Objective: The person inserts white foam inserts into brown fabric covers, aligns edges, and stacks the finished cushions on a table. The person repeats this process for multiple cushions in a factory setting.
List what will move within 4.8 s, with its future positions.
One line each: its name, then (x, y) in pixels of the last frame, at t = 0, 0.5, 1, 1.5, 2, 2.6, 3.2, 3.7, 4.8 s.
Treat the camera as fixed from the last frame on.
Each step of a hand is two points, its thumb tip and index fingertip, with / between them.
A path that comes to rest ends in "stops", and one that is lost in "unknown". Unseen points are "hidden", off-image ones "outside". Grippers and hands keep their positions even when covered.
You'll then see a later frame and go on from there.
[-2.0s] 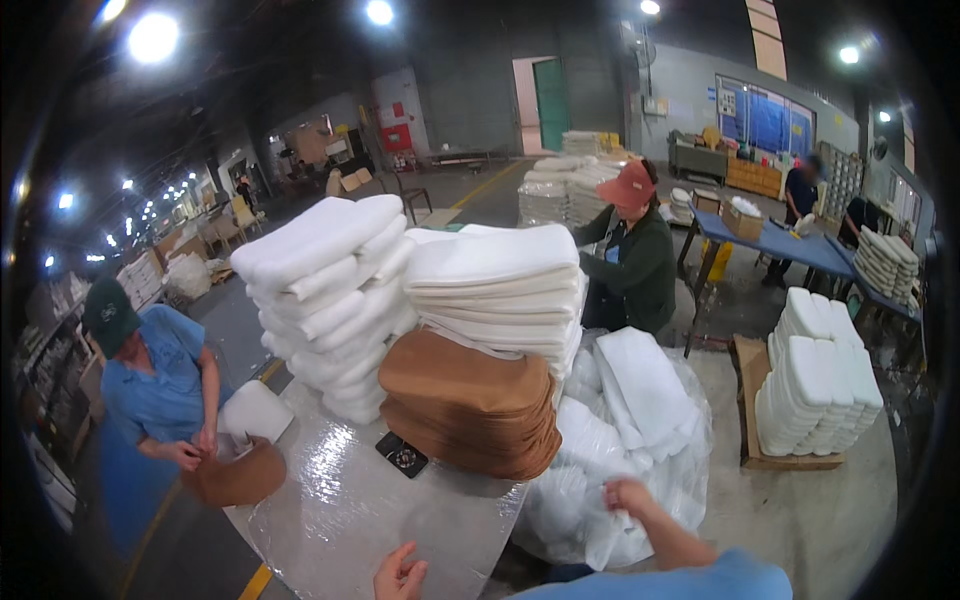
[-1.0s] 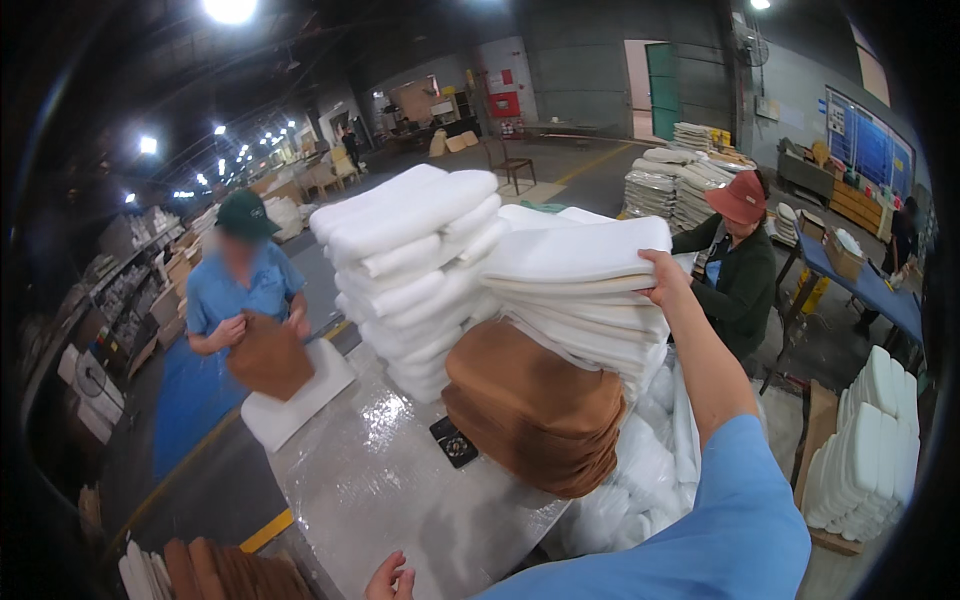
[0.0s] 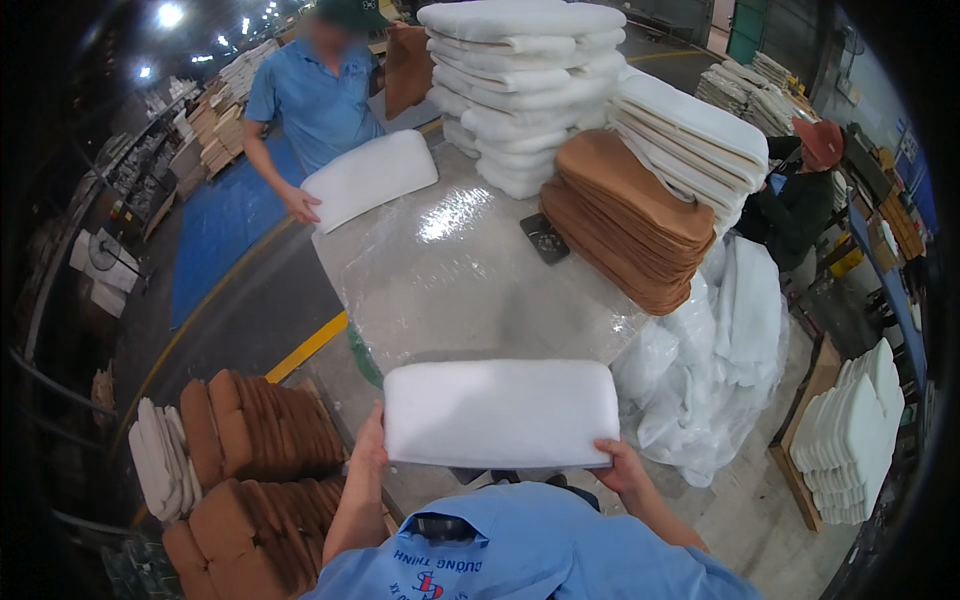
white foam insert: (499, 412) (479, 398) (479, 401) (471, 403) (460, 369) (461, 393) (466, 392) (462, 389) (431, 395)
brown fabric cover: (636, 186) (636, 186) (636, 186) (636, 186) (636, 186) (636, 186) (636, 186) (630, 191) (533, 290)
left hand: (378, 397)/(402, 401) (370, 375)/(387, 387) (374, 351)/(399, 363) (354, 357)/(375, 372) (320, 334)/(348, 332) (367, 342)/(373, 327) (460, 405)/(471, 374) (460, 419)/(466, 385) (457, 422)/(468, 394)
right hand: (597, 440)/(588, 419) (556, 424)/(555, 414) (594, 375)/(576, 390) (600, 361)/(582, 379) (615, 388)/(585, 383) (580, 403)/(561, 405) (630, 344)/(633, 344) (637, 211)/(645, 209) (560, 201)/(569, 213)

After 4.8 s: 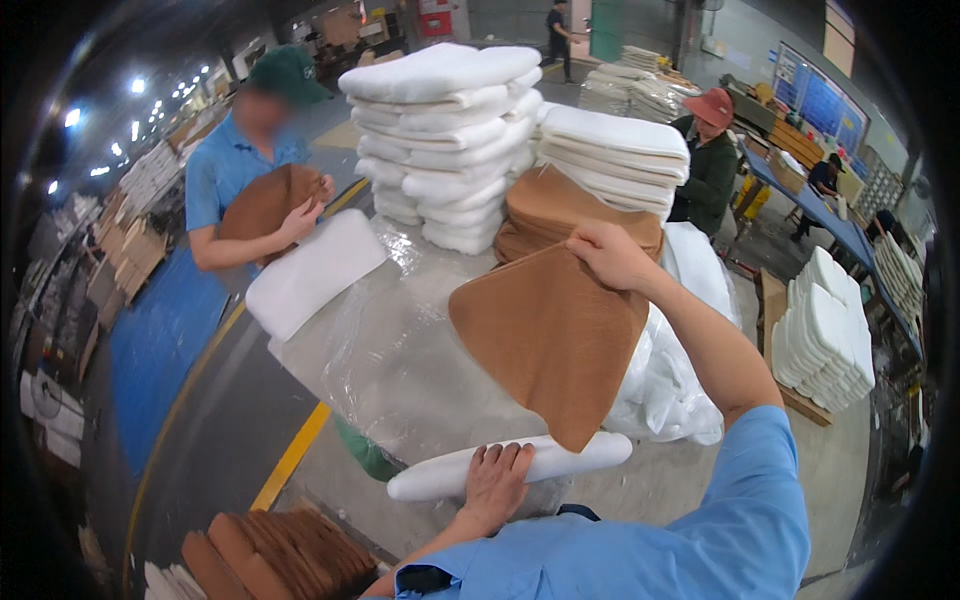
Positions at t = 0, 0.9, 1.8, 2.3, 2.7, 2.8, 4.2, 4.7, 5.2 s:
white foam insert: (510, 463) (513, 471) (514, 463) (505, 464) (505, 464) (505, 464) (505, 464) (505, 464) (473, 460)
brown fabric cover: (552, 333) (568, 344) (564, 358) (528, 372) (467, 287) (464, 263) (579, 337) (616, 420) (601, 440)
left hand: (524, 479)/(527, 449) (525, 477)/(532, 452) (525, 475)/(534, 457) (522, 387)/(537, 387) (453, 286)/(473, 268) (450, 285)/(473, 270) (483, 332)/(514, 329) (501, 435)/(524, 431) (492, 496)/(493, 465)
right hand: (569, 244)/(575, 253) (530, 387)/(530, 372) (555, 304)/(558, 305) (529, 336)/(530, 334) (521, 321)/(518, 322) (513, 337)/(509, 334) (645, 331)/(638, 325) (550, 401)/(538, 394) (500, 433)/(484, 427)

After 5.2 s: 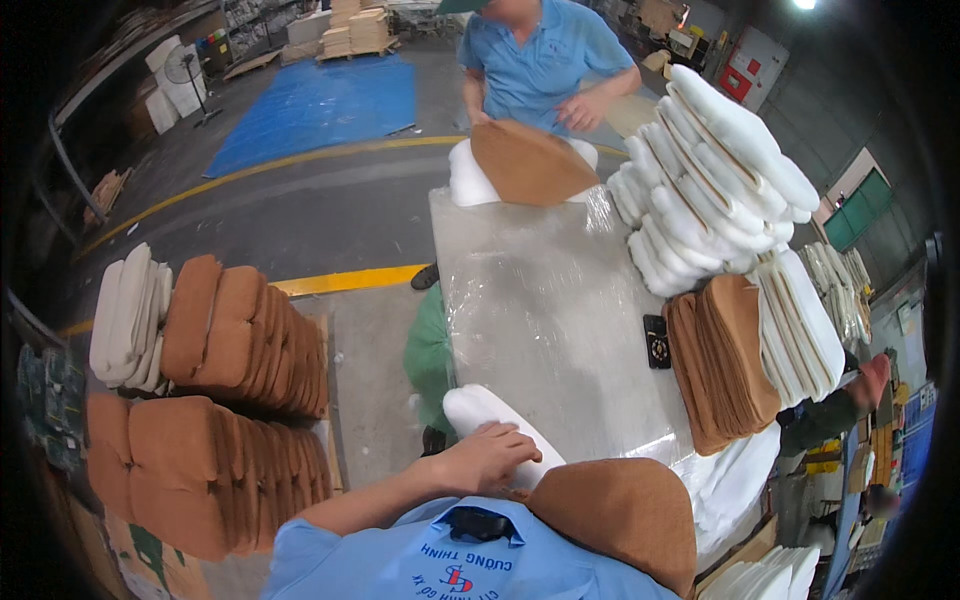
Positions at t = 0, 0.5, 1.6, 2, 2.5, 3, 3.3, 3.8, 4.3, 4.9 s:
white foam insert: (507, 432) (490, 450) (597, 518) stops
brown fabric cover: (618, 513) (627, 508) (582, 485) (548, 469) (498, 450) (501, 457) (514, 469) (514, 460) (538, 449) (540, 449)
left hand: (511, 479)/(537, 457) (510, 486)/(535, 469) (492, 442)/(512, 446) (446, 424)/(461, 431) (421, 403)/(435, 410) (448, 414)/(453, 411) (436, 426)/(440, 412) (451, 428)/(460, 410) (464, 422)/(477, 411) (469, 418)/(483, 414)
right hand: (585, 445)/(570, 426) (595, 453)/(572, 434) (521, 436)/(513, 437) (468, 426)/(478, 432) (445, 395)/(440, 399) (467, 383)/(479, 385) (517, 402)/(515, 398) (608, 504)/(615, 490) (642, 463)/(640, 471) (634, 487)/(637, 481)

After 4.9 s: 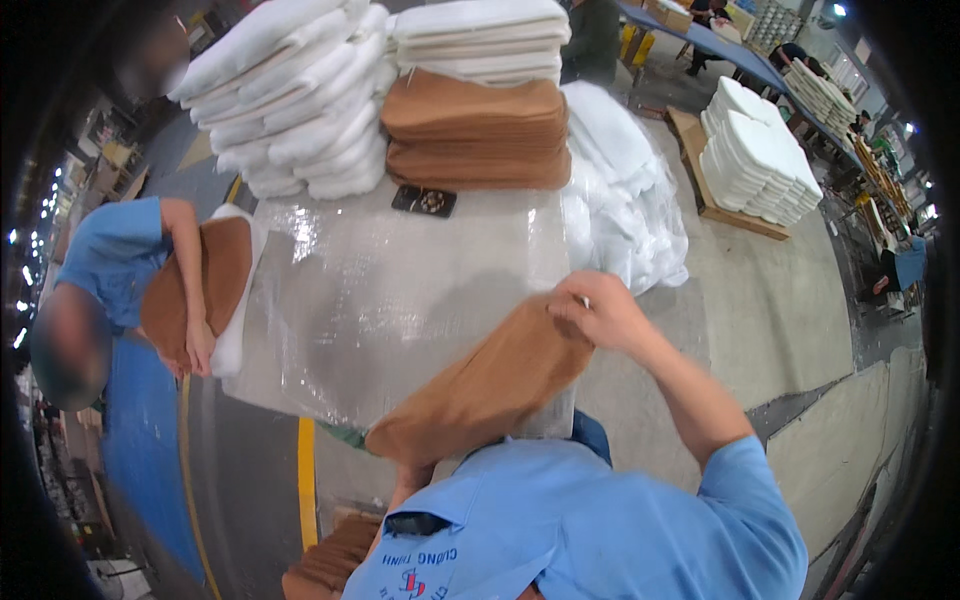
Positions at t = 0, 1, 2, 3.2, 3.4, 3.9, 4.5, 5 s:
brown fabric cover: (483, 384) (540, 403) (529, 388) (537, 400) (539, 398) (523, 384) (521, 408) (532, 401)
left hand: (440, 429)/(440, 413) (546, 369)/(569, 359) (515, 352)/(511, 362) (549, 366)/(542, 368) (553, 370)/(547, 372) (549, 370)/(537, 368) (575, 380)/(562, 377) (589, 377)/(568, 372)
right hand: (554, 316)/(548, 310) (601, 419)/(590, 416) (576, 398)/(577, 388) (561, 382)/(578, 387) (561, 388)/(565, 388) (545, 392)/(558, 382) (561, 388)/(580, 397) (577, 385)/(581, 392)

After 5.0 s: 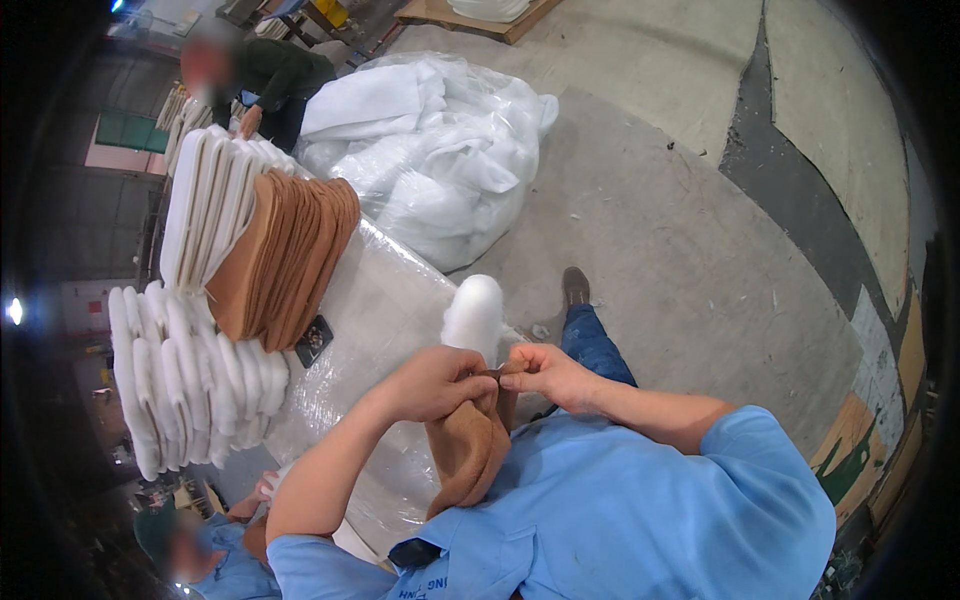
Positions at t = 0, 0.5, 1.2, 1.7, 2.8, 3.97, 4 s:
white foam insert: (473, 325) (473, 325) (483, 289) hidden hidden hidden hidden
brown fabric cover: (468, 446) (465, 447) (475, 412) (501, 383) (510, 335) (508, 415) (509, 415)
left hand: (489, 380)/(477, 388) (483, 388)/(472, 384) (497, 321)/(498, 311) (484, 293)/(488, 296) (508, 266)/(511, 272) (515, 301)/(512, 320) (516, 300)/(512, 320)
right hand: (501, 381)/(513, 379) (498, 396)/(496, 394) (498, 319)/(486, 310) (493, 291)/(497, 294) (509, 267)/(502, 279) (528, 281)/(520, 307) (529, 280)/(520, 307)

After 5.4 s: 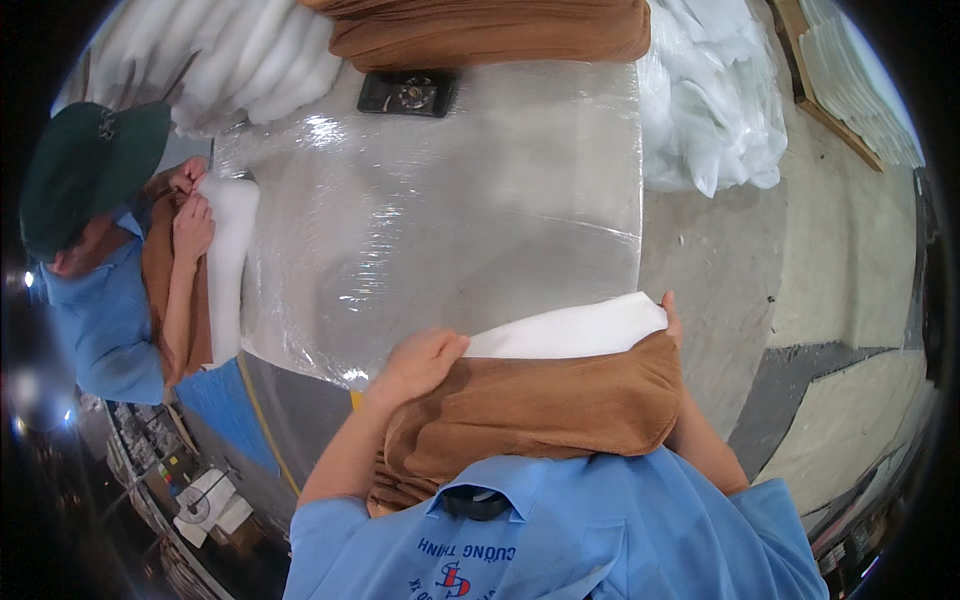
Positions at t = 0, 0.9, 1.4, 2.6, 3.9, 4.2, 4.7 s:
white foam insert: (552, 337) (562, 329) (558, 328) (622, 316) (357, 253) (365, 160) (551, 81)
brown fabric cover: (525, 408) (528, 401) (530, 399) (543, 381) (520, 281) (573, 265) (654, 310)
left hand: (470, 343)/(453, 350) (483, 349)/(461, 368) (476, 336)/(472, 353) (572, 305)/(551, 306) (473, 315)/(470, 286) (438, 211)/(456, 195) (596, 207)/(553, 232)
right hand: (667, 292)/(637, 300) (664, 289)/(633, 293) (659, 289)/(634, 291) (652, 287)/(626, 293) (573, 316)/(569, 234) (634, 358)/(658, 263) (694, 377)/(715, 304)

